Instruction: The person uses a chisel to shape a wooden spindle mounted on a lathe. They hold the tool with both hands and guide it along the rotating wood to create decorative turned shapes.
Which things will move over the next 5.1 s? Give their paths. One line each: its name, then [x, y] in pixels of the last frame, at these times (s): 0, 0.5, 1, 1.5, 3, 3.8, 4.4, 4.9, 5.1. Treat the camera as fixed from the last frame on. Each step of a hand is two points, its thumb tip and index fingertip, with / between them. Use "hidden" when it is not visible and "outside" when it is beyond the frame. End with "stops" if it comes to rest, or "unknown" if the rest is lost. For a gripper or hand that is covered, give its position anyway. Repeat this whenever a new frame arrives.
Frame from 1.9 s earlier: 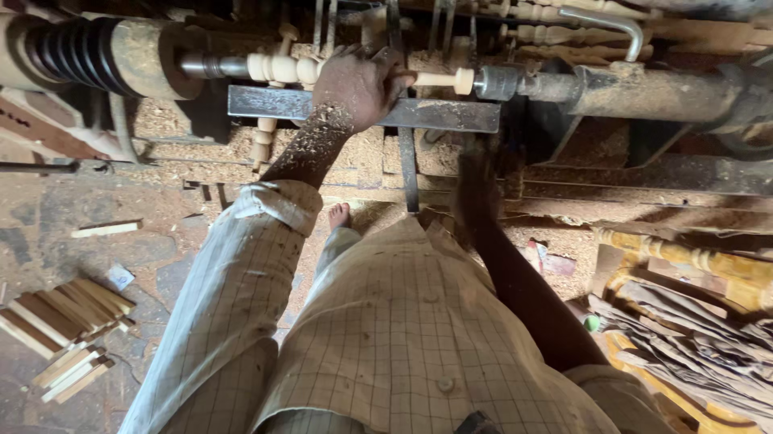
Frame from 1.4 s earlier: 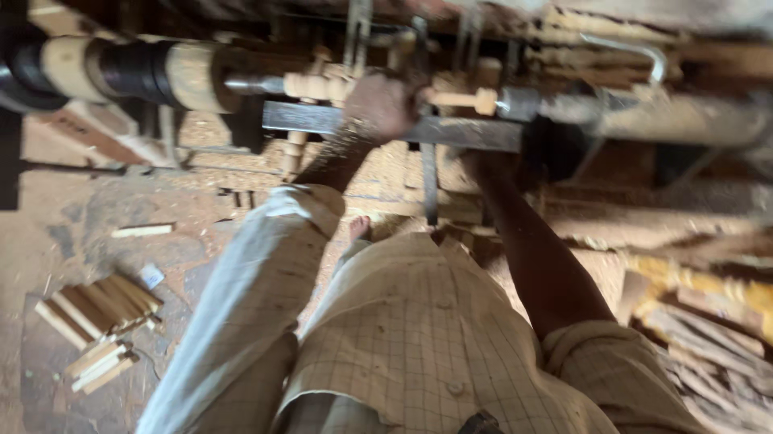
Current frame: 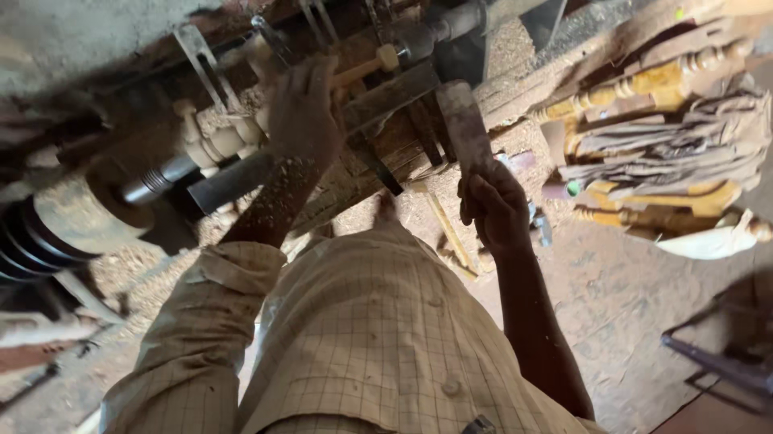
purple sandpaper strip: [465, 133] [447, 132] [273, 146] [212, 138] [215, 137] [244, 108] [239, 130] [236, 150] [236, 148]
left hand: [341, 83]/[338, 59] [418, 150]/[427, 131] [287, 135]/[259, 134] [246, 142]/[266, 114] [176, 94]/[172, 99] [238, 75]/[237, 6] [247, 132]/[249, 132] [267, 147]/[258, 171] [266, 154]/[260, 177]
right hand: [480, 179]/[472, 173] [462, 199]/[449, 190] [298, 165]/[285, 143] [271, 191]/[251, 149] [245, 150]/[260, 153] [289, 87]/[287, 80] [268, 159]/[259, 131] [271, 183]/[260, 167] [257, 192]/[240, 170]

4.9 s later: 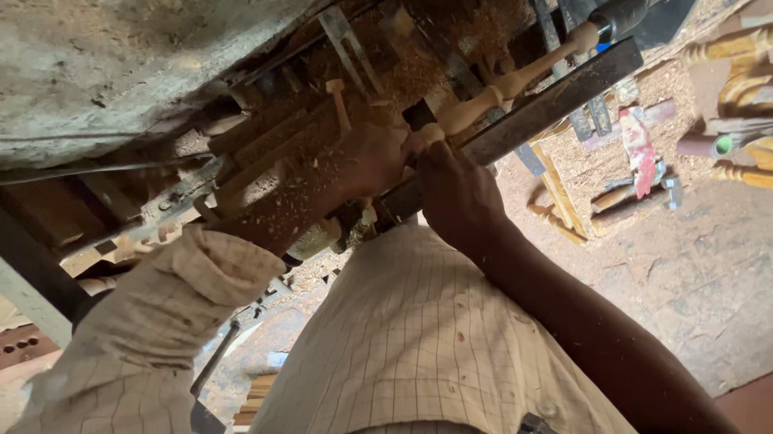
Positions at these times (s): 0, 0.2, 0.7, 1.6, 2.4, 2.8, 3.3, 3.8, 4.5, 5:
purple sandpaper strip: [411, 149] [413, 150] [418, 150] [402, 167] [546, 204] [515, 183] [476, 156] stops
wide chisel with blue band: [625, 68] [625, 68] [625, 68] [625, 68] [625, 68] [625, 68] [632, 121] [638, 163] [478, 278] [476, 284]
left hand: [422, 136]/[403, 156] [418, 142]/[404, 162] [420, 155]/[413, 163] [401, 160]/[399, 166] [401, 167]/[376, 161] [393, 154]/[377, 135] [396, 134]/[380, 127] [466, 261]/[463, 249] [439, 198]/[447, 183] [430, 192]/[439, 176]
right hand: [431, 175]/[418, 158] [419, 185]/[402, 164] [430, 205]/[416, 171] [410, 213]/[395, 177] [546, 252]/[540, 244] [484, 151]/[497, 131] [584, 65]/[587, 56] [620, 189]/[617, 193] [486, 291]/[486, 221] [484, 295]/[480, 220]

